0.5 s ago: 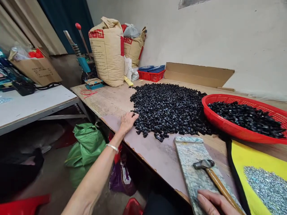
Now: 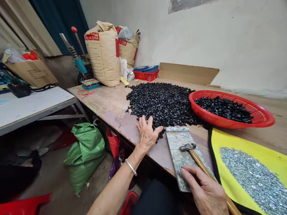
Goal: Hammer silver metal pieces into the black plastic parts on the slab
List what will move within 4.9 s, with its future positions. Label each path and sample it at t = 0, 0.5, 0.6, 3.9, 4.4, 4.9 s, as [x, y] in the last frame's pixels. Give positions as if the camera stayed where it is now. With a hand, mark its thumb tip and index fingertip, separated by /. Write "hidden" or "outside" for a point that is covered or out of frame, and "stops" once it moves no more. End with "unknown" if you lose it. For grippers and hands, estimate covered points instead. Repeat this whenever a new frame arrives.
small black plastic part: hidden hidden hidden [156, 166] [168, 185] [168, 192]
left hand: [159, 125]/[150, 116] [147, 114]/[141, 110] [150, 116]/[143, 111] [154, 158]/[155, 164] [166, 181]/[167, 189] [167, 184]/[168, 190]
right hand: [181, 170]/[179, 170] [180, 168]/[179, 169] [181, 168]/[179, 169] [224, 198]/[225, 187] [171, 187]/[171, 184] [170, 189]/[172, 190]

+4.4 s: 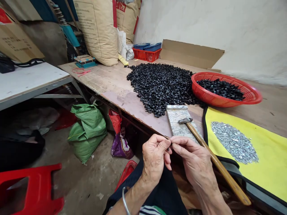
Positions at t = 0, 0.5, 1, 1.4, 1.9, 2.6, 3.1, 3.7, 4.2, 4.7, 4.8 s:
wooden-handled hammer: [211, 155] [211, 155] [211, 155] [211, 155] [204, 144] [206, 146] [200, 149] [211, 146] [202, 149] [200, 147] [199, 147]
small black plastic part: [170, 142] [170, 147] [172, 146] [176, 146] [174, 135] [174, 134] [173, 133] [172, 133] [173, 133] [172, 132] [171, 132]
left hand: [169, 138]/[169, 145] [170, 141]/[169, 147] [173, 148]/[173, 148] [178, 147]/[178, 148] [175, 134]/[174, 134] [175, 136]/[173, 134] [175, 136]/[173, 135] [174, 135]/[173, 134] [174, 134]/[172, 133] [172, 134]/[170, 133] [171, 134]/[169, 133]
right hand: [173, 143]/[172, 142] [172, 144]/[173, 146] [174, 146]/[176, 146] [178, 145]/[178, 147] [200, 142]/[199, 141] [202, 152]/[205, 157] [205, 159]/[203, 148] [206, 158]/[205, 143] [203, 155]/[204, 144] [202, 151]/[198, 145] [200, 146]/[200, 146]

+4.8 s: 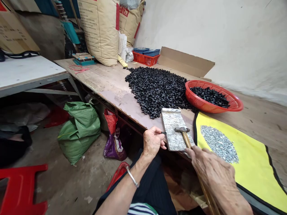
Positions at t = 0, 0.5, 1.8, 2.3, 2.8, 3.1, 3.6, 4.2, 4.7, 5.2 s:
wooden-handled hammer: [189, 146] [200, 180] [200, 180] [200, 180] [195, 160] [195, 154] [197, 146] [191, 148] [205, 146] [207, 147]
small black plastic part: [164, 133] [160, 133] [167, 136] [169, 137] [166, 133] stops
left hand: [164, 135]/[163, 134] [161, 136]/[160, 135] [170, 138]/[168, 137] [172, 138]/[168, 137] [168, 134]/[165, 134] [169, 135]/[166, 134] [169, 135]/[166, 134] [167, 136]/[166, 134] stops
right hand: [189, 146]/[190, 147] [171, 133]/[170, 135] [169, 135]/[172, 135] [172, 137]/[174, 136] [188, 158]/[196, 162] [191, 154]/[195, 160] [195, 155]/[195, 149] [195, 157]/[194, 149] [202, 156]/[204, 144] [201, 158]/[205, 145]

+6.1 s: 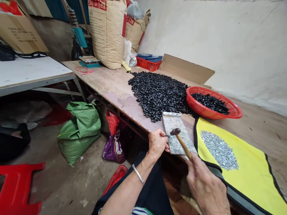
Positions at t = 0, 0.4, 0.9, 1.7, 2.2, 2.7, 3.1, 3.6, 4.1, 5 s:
wooden-handled hammer: [186, 150] [191, 154] [189, 151] [204, 171] stops
small black plastic part: [168, 136] [167, 138] [165, 146] [167, 149] [168, 152] hidden hidden hidden hidden hidden
left hand: [169, 138]/[167, 137] [168, 139]/[166, 137] [166, 148]/[162, 148] [168, 153]/[163, 152] [166, 158]/[163, 158] [163, 162]/[163, 158] [158, 149]/[156, 148] [149, 124]/[151, 122] [154, 122]/[154, 120] [160, 124]/[158, 122]
right hand: [192, 163]/[192, 150] [189, 158]/[190, 152] [193, 158]/[190, 150] [168, 153]/[169, 149] [170, 155]/[169, 151] [177, 165]/[178, 167] [215, 113]/[216, 117] [203, 153]/[203, 158] [221, 150]/[222, 149] [220, 151]/[218, 152]

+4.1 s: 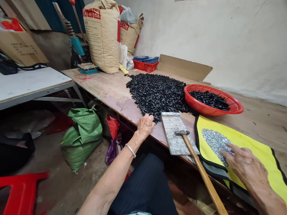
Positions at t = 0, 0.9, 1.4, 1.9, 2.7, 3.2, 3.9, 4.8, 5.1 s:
small black plastic part: hidden hidden [159, 127] [162, 138] [170, 149] [167, 150] [167, 150] [164, 151] [168, 152]
left hand: [153, 124]/[153, 122] [158, 125]/[157, 123] [160, 124]/[157, 126] [161, 138]/[158, 138] [170, 150]/[167, 153] [169, 152]/[166, 148] [169, 151]/[164, 149] [166, 151]/[164, 151] [171, 152]/[168, 151]
right hand: [223, 148]/[224, 146] [222, 149]/[221, 150] [226, 145]/[230, 151] [233, 146]/[232, 147] [174, 149]/[174, 147] [172, 149]/[171, 148] [172, 149]/[171, 147] [167, 151]/[169, 151] [169, 151]/[171, 152]

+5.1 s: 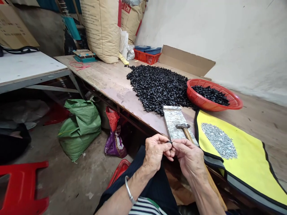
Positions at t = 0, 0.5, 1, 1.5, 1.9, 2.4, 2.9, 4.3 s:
wooden-handled hammer: [189, 138] [193, 146] [196, 149] [195, 145] [192, 144] [187, 147] [193, 144] [189, 137]
small black plastic part: [171, 143] [169, 131] [170, 131] [169, 132] [169, 131] [168, 131] [169, 131] [167, 144]
left hand: [174, 143]/[171, 142] [171, 131]/[168, 131] [171, 133]/[168, 131] [171, 133]/[168, 133] [170, 133]/[168, 133] [170, 133]/[167, 133] [170, 133]/[167, 134] [165, 145]/[162, 144]
right hand: [173, 142]/[174, 143] [188, 148]/[195, 150] [194, 152]/[193, 155] [197, 154]/[196, 143] [194, 154]/[194, 142] [197, 155]/[194, 141] [194, 157]/[192, 141] [178, 148]/[176, 142]

